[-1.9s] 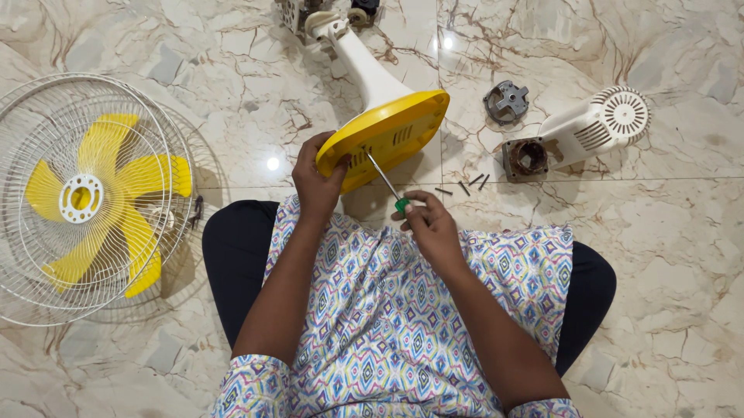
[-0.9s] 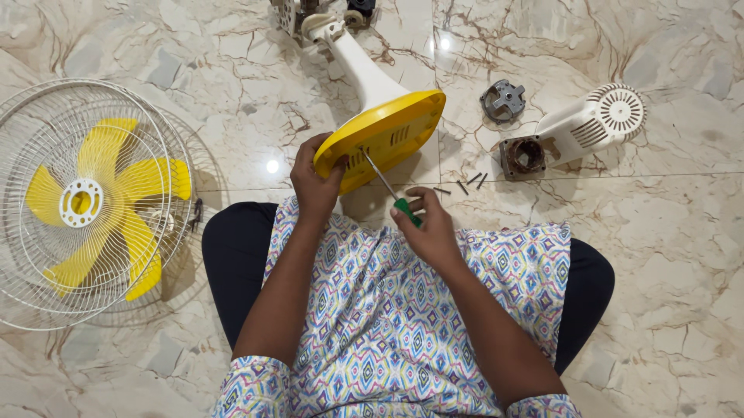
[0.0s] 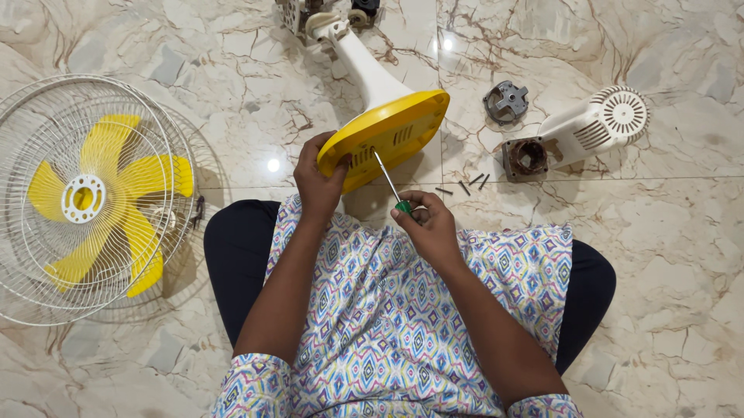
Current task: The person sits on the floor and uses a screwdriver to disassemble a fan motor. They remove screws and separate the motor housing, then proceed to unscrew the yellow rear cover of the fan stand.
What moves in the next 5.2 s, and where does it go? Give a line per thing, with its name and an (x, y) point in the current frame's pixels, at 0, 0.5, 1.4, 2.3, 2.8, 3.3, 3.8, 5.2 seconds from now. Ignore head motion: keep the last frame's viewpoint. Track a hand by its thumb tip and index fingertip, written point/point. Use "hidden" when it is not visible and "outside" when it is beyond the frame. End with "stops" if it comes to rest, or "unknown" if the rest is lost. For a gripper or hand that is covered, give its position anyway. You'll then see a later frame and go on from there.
left hand: (347, 157)/(333, 137) (347, 157)/(333, 137) (347, 158)/(333, 137) (347, 158)/(333, 138) (347, 158)/(334, 138) (347, 159)/(333, 139) (345, 159)/(328, 139) (386, 184)/(394, 185)
right hand: (395, 213)/(402, 197) (392, 214)/(398, 199) (394, 212)/(400, 198) (394, 212)/(399, 198) (393, 213)/(399, 198) (394, 212)/(398, 198) (399, 210)/(402, 194) (399, 217)/(414, 213)

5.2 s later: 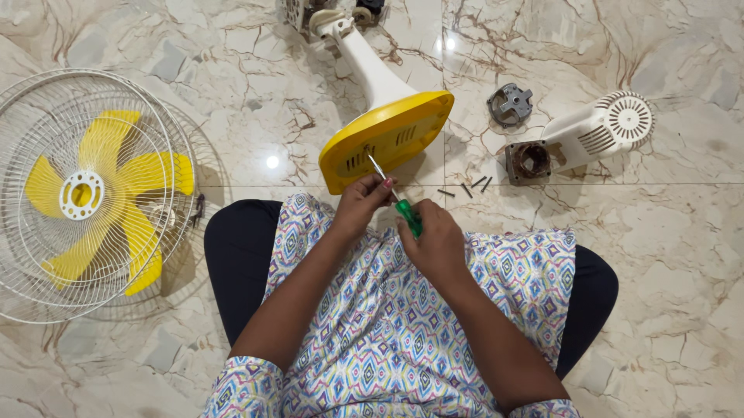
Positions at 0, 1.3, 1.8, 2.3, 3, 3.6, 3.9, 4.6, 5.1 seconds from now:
green-handled screwdriver: (395, 194) (412, 177) (405, 179) (395, 191) stops
left hand: (387, 184)/(395, 185) (363, 152)/(367, 148) (359, 152)/(363, 148) stops
right hand: (401, 218)/(415, 213) (408, 205)/(412, 215) (404, 207)/(408, 213) (399, 211)/(412, 217) (399, 211)/(414, 220) (398, 211)/(412, 219) (397, 211)/(411, 218) (401, 209)/(411, 203) (399, 213)/(411, 196)

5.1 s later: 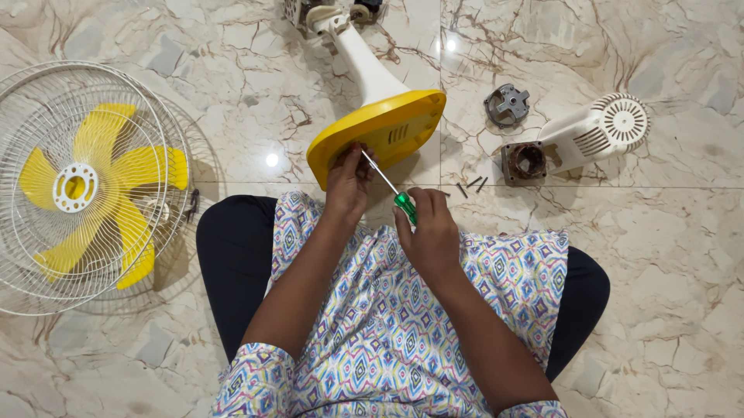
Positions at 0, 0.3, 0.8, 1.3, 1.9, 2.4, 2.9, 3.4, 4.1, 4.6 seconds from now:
green-handled screwdriver: (392, 188) (388, 197) (392, 190) (391, 189) (396, 190) (398, 200) (405, 196) (406, 197) (452, 201) (454, 186)
left hand: (356, 149)/(362, 146) (357, 151)/(360, 147) (352, 149)/(362, 145) (355, 149)/(361, 145) (356, 149)/(362, 144) (355, 150)/(358, 147) (354, 155)/(363, 150) (355, 152)/(359, 148) (402, 180)/(402, 180) (404, 200)/(400, 190)
right hand: (399, 209)/(411, 192) (403, 206)/(394, 202) (396, 208)/(409, 194) (400, 206)/(406, 196) (400, 207)/(411, 191) (407, 216)/(416, 200) (416, 215)/(425, 203) (416, 215)/(426, 204) (458, 217)/(470, 208) (456, 198)/(468, 200)

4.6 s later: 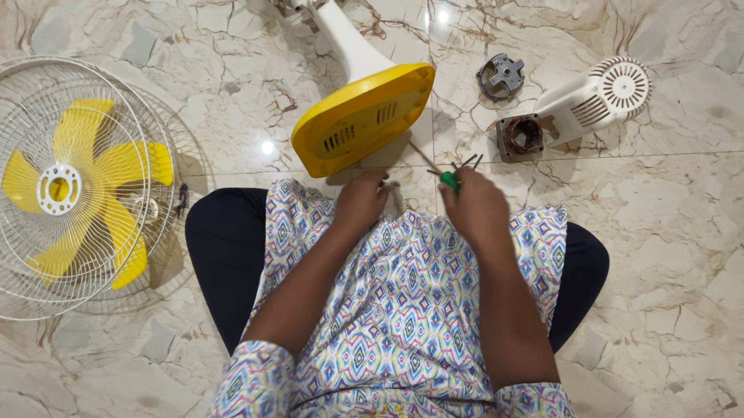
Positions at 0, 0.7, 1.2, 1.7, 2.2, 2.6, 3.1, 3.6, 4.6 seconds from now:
green-handled screwdriver: (438, 172) (382, 181) (379, 183) (374, 188) (374, 189) (373, 188) (378, 183) stops
left hand: (389, 188)/(385, 178) (321, 170)/(304, 170) (316, 169)/(314, 153) (315, 167)/(316, 156) (319, 167)/(316, 157) (317, 166)/(316, 155) (318, 165)/(316, 156) (319, 164)/(318, 151) (328, 171)/(295, 153)
right hand: (441, 185)/(454, 186) (390, 193)/(401, 193) (388, 198)/(399, 197) (380, 208)/(390, 202) (378, 208)/(387, 201) (376, 203)/(383, 202) (388, 197)/(389, 191) (384, 194)/(392, 185) (384, 196)/(394, 187)

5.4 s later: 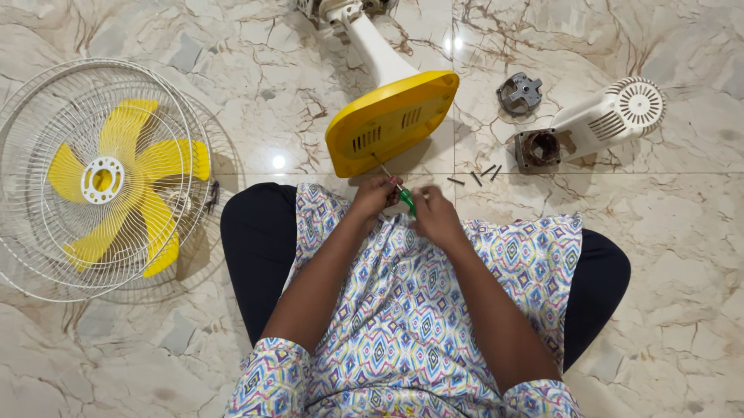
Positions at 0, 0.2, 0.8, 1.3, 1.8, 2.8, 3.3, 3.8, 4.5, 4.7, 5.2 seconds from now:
white fan stand with yellow base: (387, 102) (387, 102) (388, 101) (391, 94) (396, 92) stops
left hand: (393, 180)/(401, 184) (393, 179)/(401, 183) (347, 156)/(317, 152) (367, 145)/(350, 138) (364, 140)/(350, 125) (363, 140)/(349, 120) stops
right hand: (412, 197)/(418, 197) (408, 198)/(409, 210) (401, 198)/(406, 209) (399, 200)/(410, 204) (401, 197)/(412, 199) (404, 191)/(418, 188) (400, 197)/(413, 193) (404, 187)/(401, 193) (404, 193)/(417, 183) (404, 192)/(419, 181) (403, 187)/(404, 187)

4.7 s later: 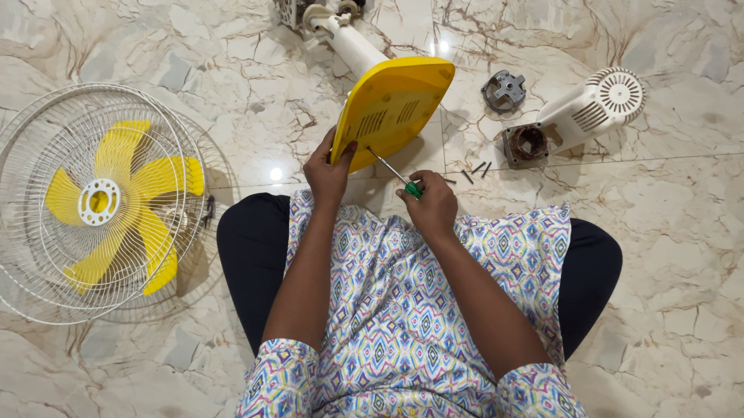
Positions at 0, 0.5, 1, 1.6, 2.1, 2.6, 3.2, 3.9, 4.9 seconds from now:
right hand: (398, 193)/(413, 181) (397, 188)/(398, 188) (399, 189)/(406, 179) (396, 198)/(398, 184) stops

